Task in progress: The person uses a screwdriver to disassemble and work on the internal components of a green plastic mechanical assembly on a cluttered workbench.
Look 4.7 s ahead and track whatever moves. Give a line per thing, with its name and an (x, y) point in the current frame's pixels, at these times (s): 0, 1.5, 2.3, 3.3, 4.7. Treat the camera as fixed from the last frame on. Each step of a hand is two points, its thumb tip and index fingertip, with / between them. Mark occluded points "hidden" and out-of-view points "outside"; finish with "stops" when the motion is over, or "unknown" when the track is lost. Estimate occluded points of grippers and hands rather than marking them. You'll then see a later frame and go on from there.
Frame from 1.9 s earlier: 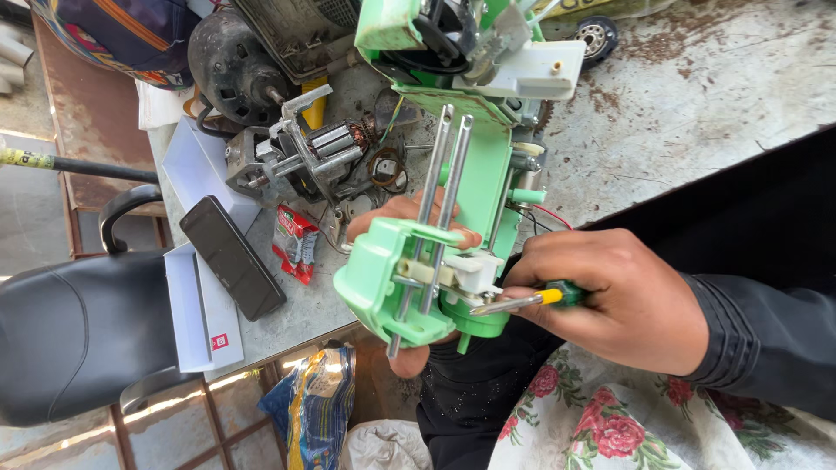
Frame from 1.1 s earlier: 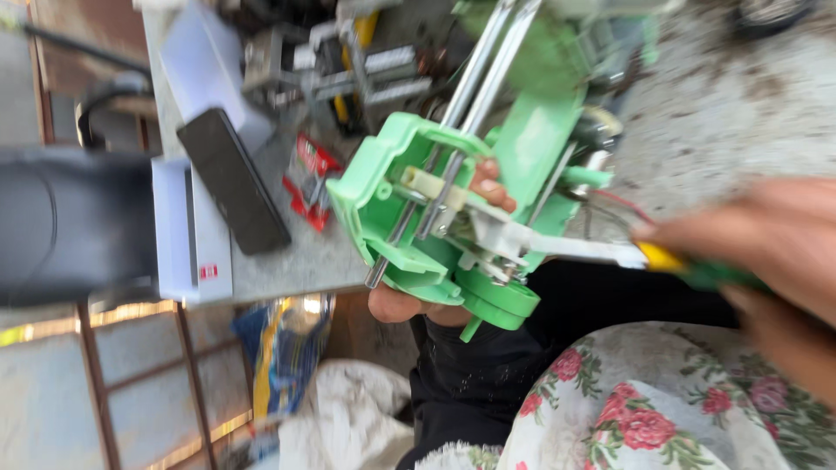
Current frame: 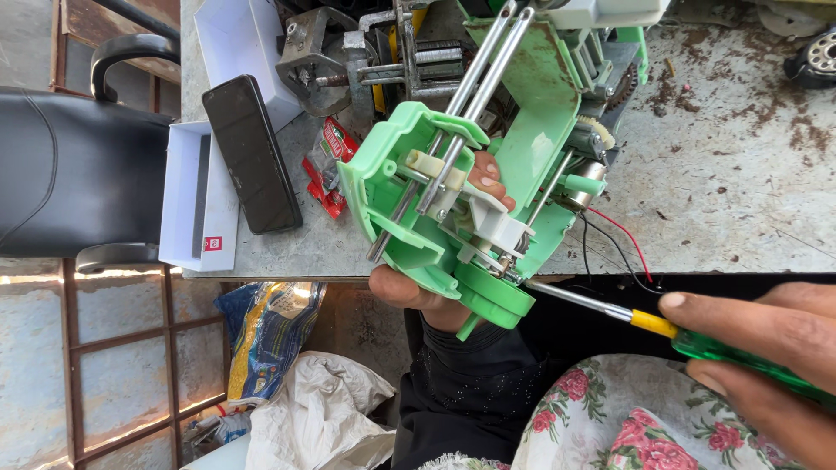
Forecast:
green plastic mini sewing machine: (503, 150) (481, 116) (478, 131) (482, 134) (534, 123)
green and yellow screwdriver: (653, 324) (621, 288) (618, 298) (615, 292) (630, 231)
left hand: (369, 299)/(443, 158) (387, 248)/(406, 141) (372, 269)/(421, 148) (360, 272)/(407, 148) (544, 342)/(457, 161)
right hand: (697, 372)/(674, 292) (647, 333)/(657, 275) (659, 354)/(652, 306) (664, 347)/(640, 290) (592, 268)/(575, 263)

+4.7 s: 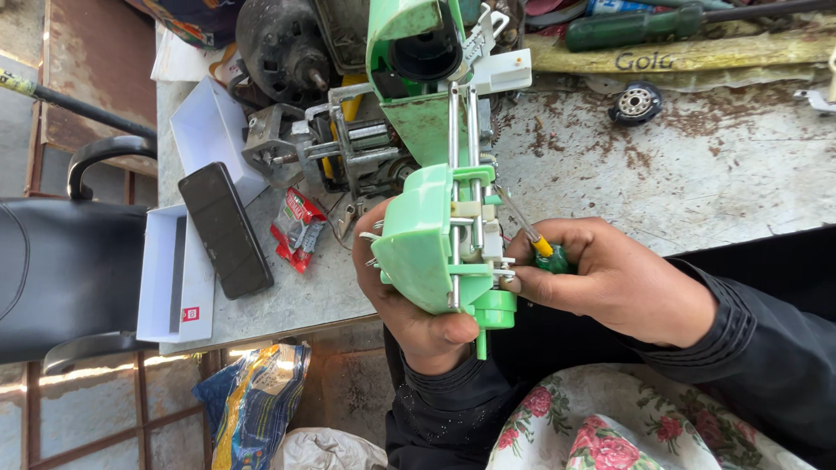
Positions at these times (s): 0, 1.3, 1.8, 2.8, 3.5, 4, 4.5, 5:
green plastic mini sewing machine: (447, 170) (423, 186) (425, 182) (420, 179) (422, 178) stops
green and yellow screwdriver: (542, 247) (547, 300) (546, 298) (551, 293) (547, 278) (545, 301) (553, 300) (558, 296)
left hand: (465, 336)/(392, 206) (317, 304)/(362, 201) (332, 310)/(362, 204) (324, 301)/(362, 202) (324, 294)/(361, 198) (328, 298)/(360, 195) (330, 296)/(361, 195) (330, 298)/(371, 199)
right hand: (517, 281)/(506, 281) (583, 332)/(560, 288) (632, 348)/(566, 300) (573, 325)/(578, 272) (591, 303)/(575, 272) (597, 339)/(562, 291) (578, 336)/(586, 287) (585, 331)/(590, 277)

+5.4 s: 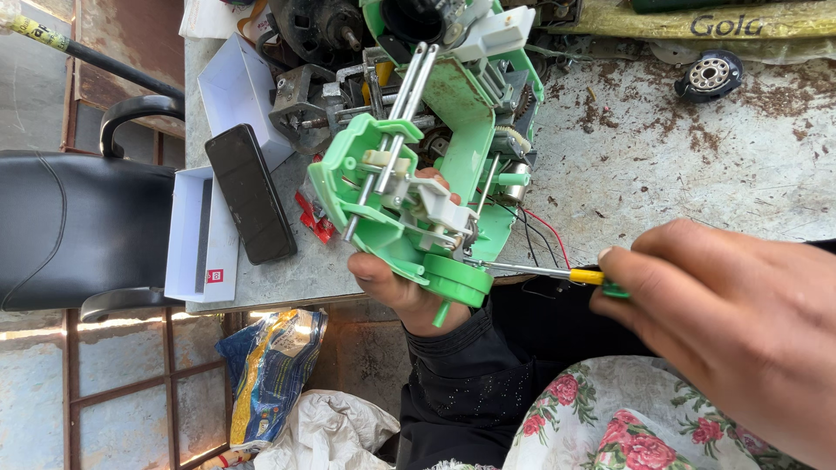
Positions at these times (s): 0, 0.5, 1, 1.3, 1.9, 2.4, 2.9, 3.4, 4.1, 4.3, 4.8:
green plastic mini sewing machine: (449, 150) (452, 153) (454, 154) (456, 153) (456, 151) (457, 156) (470, 143) (484, 130) (452, 132) (452, 134) (443, 146)
green and yellow screwdriver: (587, 277) (591, 275) (593, 283) (595, 273) (592, 273) (620, 283) (593, 257) (598, 241) (563, 317) (551, 320) (609, 280)
left hand: (348, 270)/(394, 169) (360, 274)/(393, 172) (366, 279)/(398, 170) (373, 282)/(396, 171) (377, 281)/(401, 174) (393, 282)/(391, 167) (471, 314)/(427, 172) (485, 310)/(446, 170) (435, 276)/(395, 162) (416, 265)/(410, 161) (346, 259)/(398, 164)
right hand: (616, 321)/(609, 263) (617, 302)/(617, 241) (611, 317)/(611, 263) (624, 303)/(619, 264) (636, 310)/(599, 262) (593, 290)/(596, 255) (544, 270)/(547, 274) (550, 262)/(545, 263) (516, 316)/(518, 250) (513, 309)/(513, 245) (665, 297)/(623, 255)

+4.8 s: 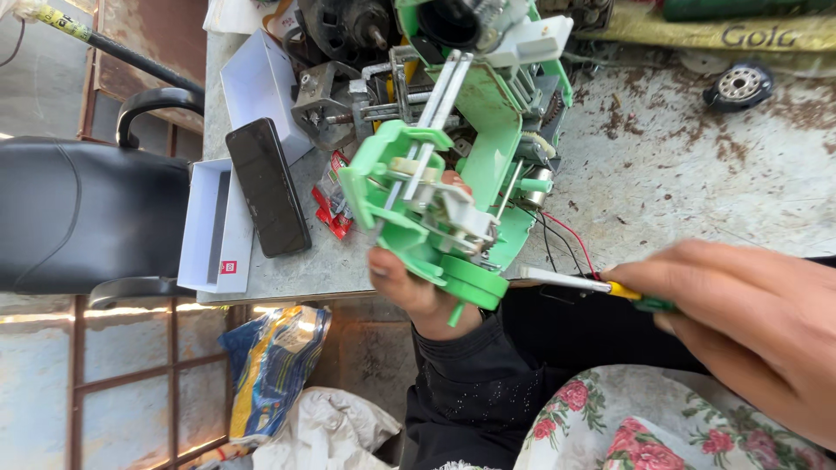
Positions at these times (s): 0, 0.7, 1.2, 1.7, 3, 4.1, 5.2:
green plastic mini sewing machine: (468, 150) (474, 158) (470, 155) (484, 141) (514, 112) (507, 124) (501, 143)
green and yellow screwdriver: (623, 291) (598, 300) (607, 288) (638, 292) (619, 296) (617, 297) (587, 243)
left hand: (367, 256)/(420, 166) (358, 267)/(404, 175) (377, 252)/(412, 175) (436, 256)/(422, 155) (437, 226)/(433, 117) (425, 240)/(430, 130) (450, 282)/(422, 160)
right hand: (679, 310)/(639, 267) (637, 336)/(596, 288) (648, 327)/(658, 268) (651, 327)/(681, 297) (654, 329)/(643, 290) (644, 331)/(625, 279) (545, 262)/(537, 268)

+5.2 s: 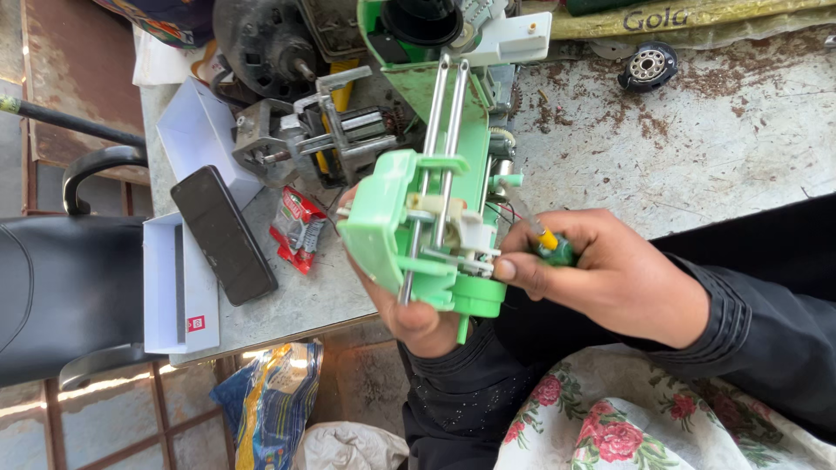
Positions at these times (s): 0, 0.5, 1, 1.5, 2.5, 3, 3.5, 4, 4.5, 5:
green plastic mini sewing machine: (444, 157) (464, 173) (511, 216) (515, 218) (445, 179) (436, 169) (442, 163) (436, 169) (453, 173) (446, 176)
green and yellow screwdriver: (547, 240) (531, 245) (526, 263) (534, 262) (570, 330) (567, 383) (545, 374) (624, 320) (562, 265) (554, 252)
left hand: (414, 314)/(367, 186) (452, 329)/(401, 205) (493, 410)/(479, 245) (506, 413)/(488, 244) (470, 333)/(391, 196) (445, 316)/(377, 200) (388, 302)/(392, 184) (368, 305)/(385, 194) (427, 344)/(378, 216) (404, 329)/(358, 206)
right hand: (510, 267)/(504, 274) (511, 281)/(506, 280) (520, 304)/(518, 321) (522, 303)/(512, 306) (533, 324)/(560, 263) (538, 331)/(510, 285) (540, 339)/(490, 321) (557, 309)/(516, 292) (529, 294)/(533, 284) (579, 329)/(557, 245)

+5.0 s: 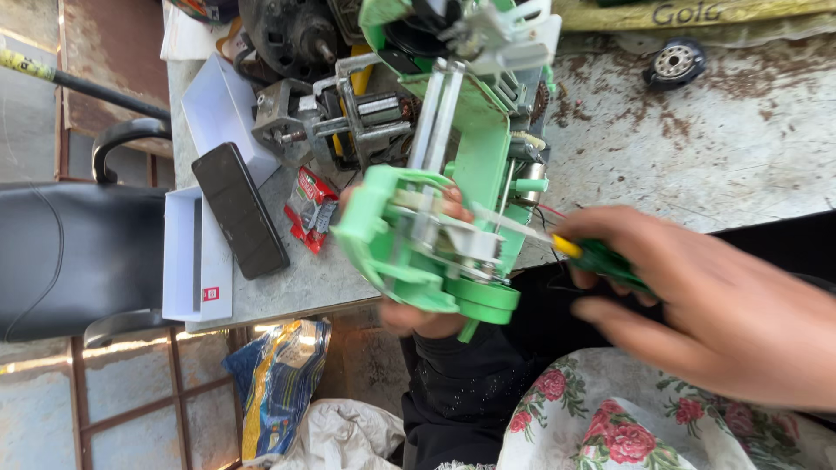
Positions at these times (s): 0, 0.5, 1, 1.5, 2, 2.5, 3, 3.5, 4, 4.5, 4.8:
green plastic mini sewing machine: (457, 163) (445, 177) (454, 174) (458, 160) (466, 149) (473, 153) (481, 150) (476, 150) (474, 154) (475, 153) (486, 151)
green and yellow screwdriver: (567, 247) (626, 319) (600, 305) (619, 299) (617, 292) (617, 293) (623, 294) (617, 306) (618, 303) (612, 291) (623, 298)
left hand: (405, 314)/(370, 189) (328, 326)/(375, 196) (338, 324)/(388, 197) (387, 305)/(388, 179) (409, 289)/(384, 154) (419, 296)/(392, 156) (438, 308)/(405, 164) (433, 302)/(406, 162) (426, 299)/(394, 161) (424, 289)/(397, 157) (444, 304)/(409, 162)
right hand: (586, 327)/(571, 240) (673, 360)/(657, 297) (643, 340)/(618, 281) (672, 324)/(640, 276) (649, 333)/(666, 280) (652, 329)/(649, 268) (653, 328)/(651, 271) (641, 340)/(644, 286) (629, 347)/(636, 281) (629, 335)/(632, 291) (634, 333)/(646, 280)

